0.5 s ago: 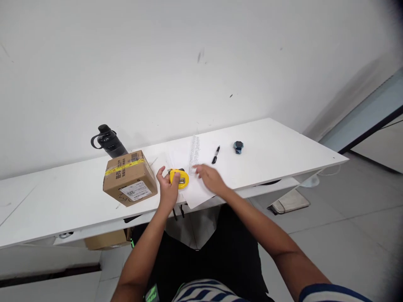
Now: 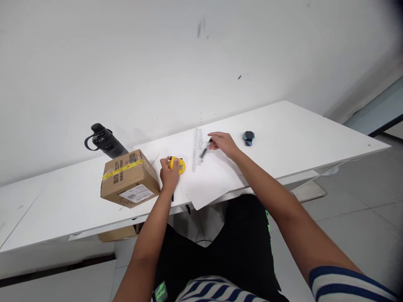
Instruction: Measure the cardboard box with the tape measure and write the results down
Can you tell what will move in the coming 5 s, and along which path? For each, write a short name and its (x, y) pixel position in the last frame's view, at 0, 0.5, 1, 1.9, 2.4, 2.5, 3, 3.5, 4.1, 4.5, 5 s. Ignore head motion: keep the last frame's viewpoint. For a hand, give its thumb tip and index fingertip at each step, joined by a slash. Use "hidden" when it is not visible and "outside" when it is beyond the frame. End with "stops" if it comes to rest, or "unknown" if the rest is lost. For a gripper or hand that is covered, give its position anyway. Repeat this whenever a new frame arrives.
black pen: (207, 148) (214, 160) (211, 160) (211, 161) (212, 160) (212, 161) (213, 159) (212, 160) (216, 159) stops
left hand: (176, 159)/(169, 159) (174, 160)/(171, 154) (174, 160)/(172, 154) (174, 160)/(170, 152) (175, 160)/(171, 152) (175, 160)/(171, 152) (179, 161)/(174, 152) (180, 161)/(174, 156) stops
right hand: (211, 139)/(207, 137) (199, 155)/(198, 157) (197, 161)/(201, 167) (197, 161)/(202, 167) (199, 160)/(205, 166) (198, 161)/(204, 167) (200, 160)/(207, 166) (200, 160)/(208, 165) stops

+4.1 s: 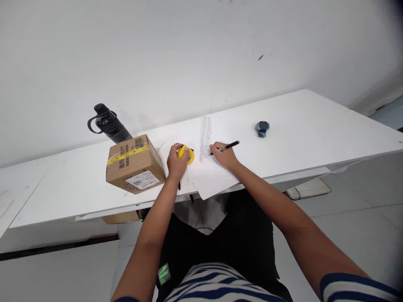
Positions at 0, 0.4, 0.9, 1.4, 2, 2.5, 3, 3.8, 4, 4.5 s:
yellow tape measure: (186, 154) (186, 156) (186, 155) (187, 155) (187, 155) (187, 155) (187, 155) (186, 156) (184, 159) (145, 211)
black pen: (225, 148) (225, 148) (225, 149) (225, 149) (220, 144) (222, 143) (208, 140) stops
left hand: (186, 149)/(182, 145) (185, 149)/(184, 142) (184, 149)/(184, 143) (188, 150)/(186, 144) (187, 150)/(186, 145) (187, 151)/(186, 146) (187, 151)/(186, 145) (186, 153)/(185, 146) (185, 155)/(185, 148) (140, 239)/(112, 215)
right hand: (210, 147)/(216, 154) (211, 145)/(215, 153) (210, 145)/(215, 153) (209, 144)/(212, 152) (217, 142)/(220, 129) (221, 142)/(229, 129) (217, 141)/(225, 130) (216, 143)/(218, 136) (214, 143)/(214, 137) (157, 241)/(140, 187)

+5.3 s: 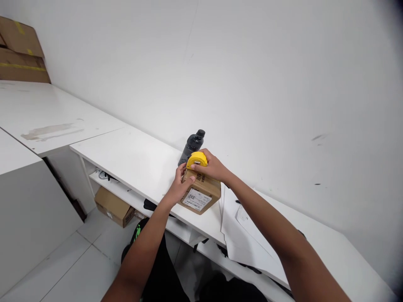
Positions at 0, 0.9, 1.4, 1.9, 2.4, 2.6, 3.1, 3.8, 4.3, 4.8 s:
small cardboard box with yellow tape: (200, 190) (201, 187) (208, 193) (204, 189) (201, 192) (201, 193) (202, 186) (203, 186) (200, 184) (182, 190)
yellow tape measure: (198, 160) (240, 184) (223, 175) (219, 155) (204, 159) (209, 164) (238, 194) (236, 193) (249, 189) (242, 197)
left hand: (192, 176)/(186, 164) (191, 173)/(191, 164) (199, 177)/(195, 168) (196, 166)/(180, 156) (197, 166)/(197, 162) (196, 166)/(197, 161) (198, 166)/(198, 160) (199, 166)/(199, 161) (189, 167)/(184, 160) (167, 181)/(163, 182)
right hand: (192, 167)/(194, 157) (232, 189)/(237, 181) (217, 179)/(222, 170) (212, 156)/(219, 149) (199, 160)/(210, 146) (205, 167)/(214, 152) (230, 196)/(242, 183) (228, 195)/(240, 184) (238, 190)/(255, 181) (232, 201)/(248, 189)

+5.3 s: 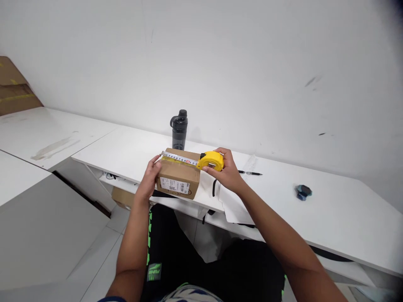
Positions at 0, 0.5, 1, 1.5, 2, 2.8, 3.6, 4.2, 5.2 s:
small cardboard box with yellow tape: (179, 173) (180, 175) (182, 175) (182, 174) (182, 174) (182, 174) (181, 166) (185, 158) (185, 158)
yellow tape measure: (211, 161) (209, 163) (215, 170) (215, 170) (215, 169) (215, 170) (232, 189) (242, 217) (234, 228)
left hand: (157, 162)/(158, 156) (162, 166)/(163, 156) (163, 166)/(165, 157) (163, 165)/(165, 156) (163, 165)/(164, 156) (163, 165)/(164, 156) (164, 159)/(155, 152) (174, 186)/(186, 174) (181, 199)/(197, 186)
right hand: (204, 168)/(214, 153) (203, 171)/(210, 156) (208, 177)/(215, 161) (209, 178)/(217, 163) (208, 177)/(216, 162) (208, 178)/(216, 162) (230, 189)/(234, 182) (239, 218)/(242, 206) (232, 229)/(234, 215)

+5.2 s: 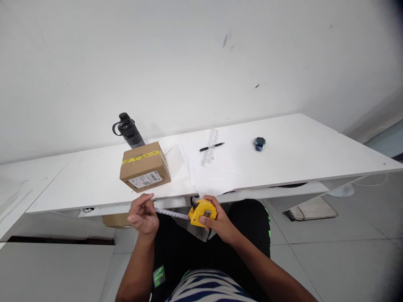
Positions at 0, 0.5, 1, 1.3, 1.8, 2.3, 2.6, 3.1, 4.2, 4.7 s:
yellow tape measure: (203, 213) (196, 210) (195, 188) (194, 160) (190, 157) (192, 157) (193, 159) stops
black pen: (212, 147) (212, 147) (212, 147) (211, 145) (218, 151) stops
left hand: (125, 221)/(150, 195) (174, 216)/(189, 191) (175, 175)/(197, 178) (179, 143)/(193, 153) (175, 145)/(189, 151) (179, 145)/(191, 152) (180, 146)/(191, 153) (180, 147)/(192, 153) (178, 146)/(183, 149) (180, 146)/(184, 151)
right hand: (199, 216)/(203, 200) (192, 214)/(197, 198) (201, 193)/(197, 180) (217, 143)/(216, 138) (207, 143)/(208, 148) (207, 151)/(213, 159) (207, 153)/(213, 159) (207, 154)/(213, 160) (209, 154)/(217, 159) (210, 154)/(217, 159)

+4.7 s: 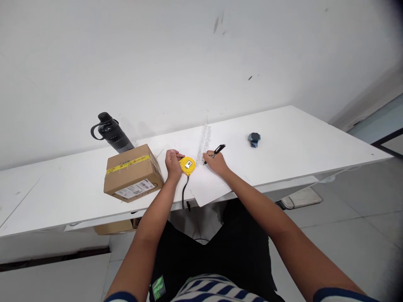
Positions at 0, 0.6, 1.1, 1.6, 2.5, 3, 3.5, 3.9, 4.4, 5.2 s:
small cardboard box with yellow tape: (133, 173) (133, 173) (133, 173) (133, 173) (133, 173) (148, 178) (148, 179) (151, 179) (148, 177) (146, 175)
yellow tape measure: (188, 164) (192, 167) (194, 168) (198, 170) (146, 179) (112, 175) (110, 176) (116, 174) (150, 165) (167, 163)
left hand: (172, 148)/(177, 154) (188, 156)/(189, 155) (195, 161)/(190, 153) (201, 167)/(197, 161) (130, 196)/(113, 174) (125, 189)/(111, 186) (123, 190)/(112, 187) (123, 189)/(110, 178) (122, 188)/(115, 172) (119, 185)/(116, 171)
right hand: (205, 155)/(213, 159) (206, 153)/(213, 159) (206, 149)/(210, 158) (214, 148)/(217, 140) (152, 181)/(155, 157) (110, 181)/(104, 167) (109, 182)/(104, 174) (116, 177)/(108, 174) (152, 169)/(144, 169) (170, 167)/(159, 164)

